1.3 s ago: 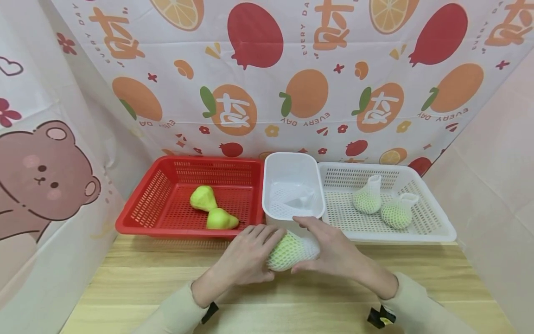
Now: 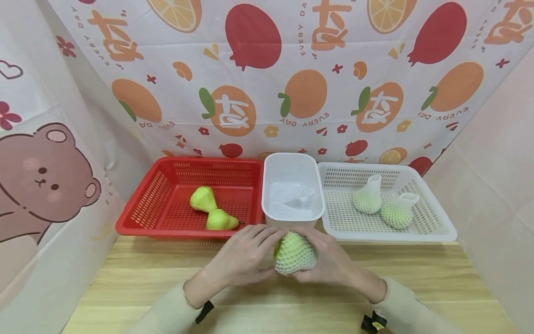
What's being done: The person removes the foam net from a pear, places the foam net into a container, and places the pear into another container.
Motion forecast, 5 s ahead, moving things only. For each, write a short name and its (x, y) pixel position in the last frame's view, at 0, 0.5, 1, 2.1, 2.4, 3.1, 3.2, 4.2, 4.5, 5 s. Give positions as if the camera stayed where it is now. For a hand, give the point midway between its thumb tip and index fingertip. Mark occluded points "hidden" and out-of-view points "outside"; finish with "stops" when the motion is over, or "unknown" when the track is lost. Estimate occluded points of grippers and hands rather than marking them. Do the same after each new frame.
green pear: (294, 252) (295, 253) (295, 253) (290, 256) (288, 256) (284, 253) (283, 253) (272, 247) (267, 247) (268, 250)
white foam net: (297, 253) (299, 254) (299, 254) (295, 258) (294, 259) (297, 256) (298, 256) (315, 251) (322, 244) (308, 216)
left hand: (268, 252) (256, 246) (262, 252) (268, 256) (270, 260) (264, 254) (263, 254) (251, 249) (246, 250) (246, 251)
right hand: (275, 254) (278, 254) (278, 254) (275, 256) (273, 257) (278, 255) (278, 255) (297, 253) (304, 245) (292, 219)

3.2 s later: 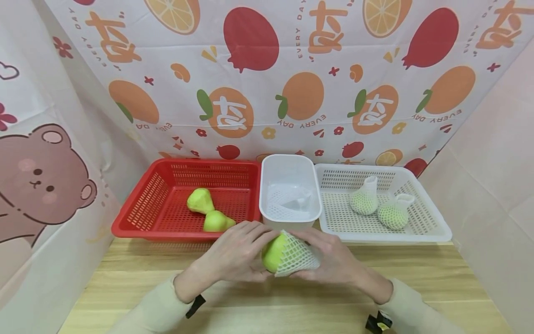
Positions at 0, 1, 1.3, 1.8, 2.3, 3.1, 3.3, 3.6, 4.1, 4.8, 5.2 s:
green pear: (281, 253) (270, 248) (265, 248) (266, 250) (263, 251) (265, 253) (264, 253) (263, 252) (257, 246) (245, 232) (239, 226)
white foam net: (296, 256) (313, 251) (319, 244) (306, 216) (287, 195) (280, 175) (281, 174) (282, 174) (286, 176) stops
left hand: (261, 255) (249, 250) (244, 251) (244, 252) (243, 253) (243, 255) (243, 254) (242, 253) (236, 248) (226, 235) (220, 227)
right hand: (276, 256) (295, 254) (302, 246) (290, 219) (271, 198) (265, 176) (265, 174) (266, 175) (267, 175) (287, 189) (297, 199)

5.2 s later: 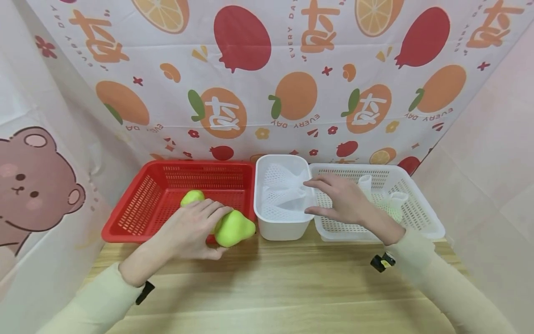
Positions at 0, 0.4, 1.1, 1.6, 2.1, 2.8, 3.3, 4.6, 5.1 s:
green pear: (234, 228) (229, 220) (221, 202) (219, 199) (224, 197) (224, 201) stops
left hand: (213, 231) (209, 223) (202, 205) (201, 202) (207, 198) (207, 201) (207, 202) (207, 210) (210, 216)
right hand: (292, 200) (298, 206) (313, 227) (319, 235) (322, 238) (324, 239) (325, 239) (350, 221) (354, 208)

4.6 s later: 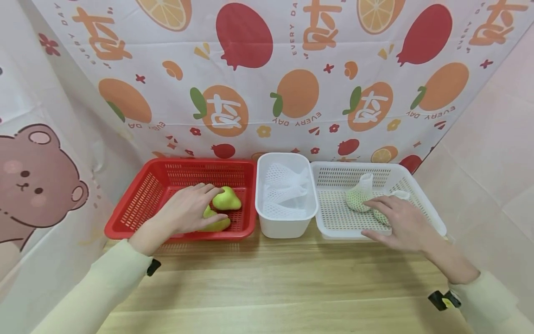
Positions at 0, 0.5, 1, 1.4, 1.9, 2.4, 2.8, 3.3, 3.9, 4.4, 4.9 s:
green pear wrapped in foam net: (360, 195) (360, 195) (360, 195) (360, 195) (360, 195) (357, 195) (354, 194) (349, 194) (345, 194) (345, 197) (345, 200)
left hand: (209, 207) (212, 213) (211, 222) (210, 226) stops
right hand: (351, 219) (355, 206) (359, 193) (357, 189) (355, 192) (350, 193) (346, 192) (338, 193) (333, 196) (334, 202) (334, 203)

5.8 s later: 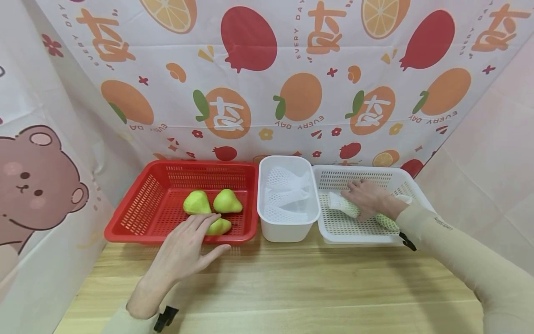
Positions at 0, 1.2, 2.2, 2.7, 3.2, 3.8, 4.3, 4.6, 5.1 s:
green pear wrapped in foam net: (346, 204) (340, 198) (332, 216) (323, 234) (304, 262) (294, 277) (291, 280) (291, 280) (291, 271)
left hand: (209, 232) (211, 234) (214, 235) (215, 235) (216, 239) (221, 240) (219, 242) (221, 241) (223, 244)
right hand: (339, 209) (331, 202) (317, 219) (310, 237) (292, 264) (279, 278) (276, 282) (276, 282) (277, 275)

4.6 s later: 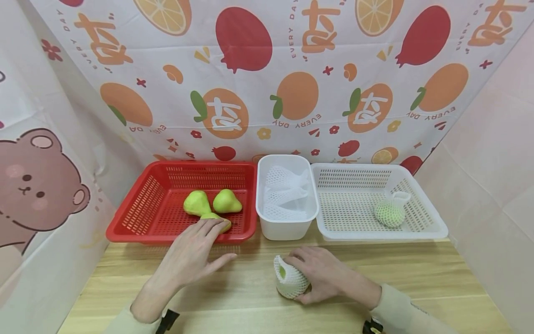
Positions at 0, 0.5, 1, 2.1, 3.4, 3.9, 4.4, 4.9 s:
green pear wrapped in foam net: (290, 278) (290, 269) (288, 260) (281, 251) (280, 254) (282, 257) stops
left hand: (220, 240) (222, 243) (234, 247) (264, 253) (260, 258) (261, 260) (259, 258) (257, 255)
right hand: (275, 280) (276, 273) (275, 264) (269, 257) (278, 252) (270, 255) stops

